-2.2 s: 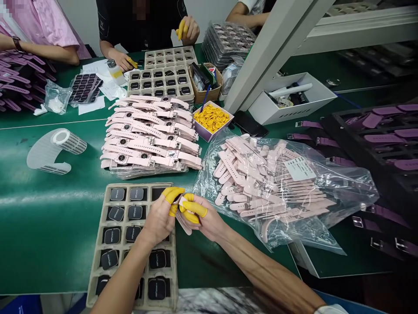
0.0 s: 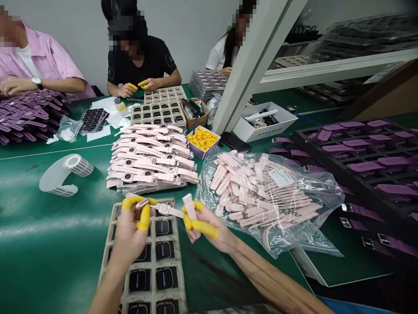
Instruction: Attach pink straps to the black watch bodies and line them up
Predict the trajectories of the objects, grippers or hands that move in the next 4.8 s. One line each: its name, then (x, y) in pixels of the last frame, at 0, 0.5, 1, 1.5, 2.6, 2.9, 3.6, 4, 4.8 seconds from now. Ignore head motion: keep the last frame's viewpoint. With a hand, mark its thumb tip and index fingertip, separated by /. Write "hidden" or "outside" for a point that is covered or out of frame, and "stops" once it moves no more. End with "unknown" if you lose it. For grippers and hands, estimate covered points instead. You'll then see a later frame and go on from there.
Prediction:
black watch body: (142, 203) (176, 214) (178, 213) (173, 214) (180, 215) (179, 220) (146, 216) (145, 211) (145, 211)
black watch body: (124, 211) (124, 211) (124, 211) (124, 211) (124, 211) (124, 211) (124, 211) (122, 216) (145, 215)
pink strap pair: (190, 208) (183, 222) (184, 219) (187, 220) (184, 221) (182, 235) (146, 216) (127, 206) (127, 206)
pink strap pair: hidden hidden hidden hidden hidden hidden hidden (216, 190) (204, 199)
left hand: (148, 207)/(147, 201) (173, 219)/(182, 206) (176, 223)/(183, 206) (178, 217)/(176, 211) (177, 222)/(185, 205) (176, 224)/(185, 210) (122, 212)/(130, 213) (119, 225)/(120, 224) unknown
right hand: (190, 220)/(184, 215) (183, 220)/(180, 224) (182, 214)/(183, 222) (183, 215)/(179, 221) (182, 216)/(185, 223) (179, 218)/(184, 224) (167, 220)/(167, 223) (213, 192)/(212, 183) (202, 199)/(203, 199)

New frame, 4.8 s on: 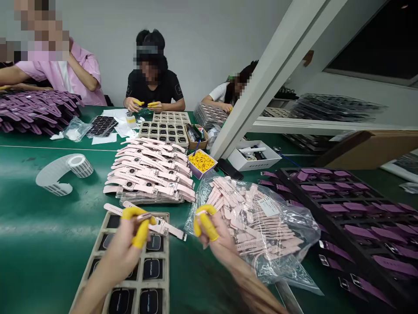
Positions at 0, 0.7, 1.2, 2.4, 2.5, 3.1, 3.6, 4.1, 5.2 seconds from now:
black watch body: (144, 224) (171, 226) (172, 229) (172, 225) (170, 224) (174, 229) (174, 229) (135, 233) (116, 220)
pink strap pair: (203, 215) (177, 236) (179, 240) (174, 244) (173, 242) (178, 236) (175, 251) (143, 237) (105, 213)
right hand: (202, 215)/(201, 216) (175, 230)/(175, 238) (175, 229)/(175, 240) (178, 228)/(179, 238) (179, 227)/(180, 237) (178, 229)/(180, 238) (175, 229)/(175, 236) (157, 246)/(156, 248) (215, 186)/(228, 183)

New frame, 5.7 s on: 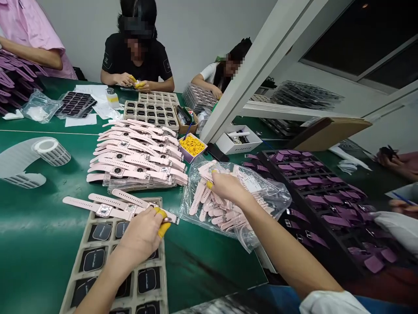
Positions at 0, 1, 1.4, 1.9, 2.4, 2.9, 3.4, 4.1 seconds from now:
black watch body: (160, 219) (164, 209) (166, 206) (165, 208) (165, 210) (153, 201) (166, 210) (163, 206)
pink strap pair: (207, 175) (167, 220) (172, 212) (171, 214) (170, 216) (160, 212) (170, 225) (169, 226)
left hand: (161, 223)/(163, 225) (159, 216)/(172, 202) (162, 215)/(172, 198) (161, 217)/(171, 202) (161, 218)/(170, 205) (146, 196)/(141, 195) (165, 219)/(175, 204) (159, 214)/(169, 200)
right hand: (204, 181)/(211, 181) (165, 219)/(163, 223) (171, 208)/(172, 215) (169, 210)/(169, 218) (167, 212)/(168, 221) (169, 217)/(167, 230) (167, 218)/(168, 228) (171, 211)/(172, 219)

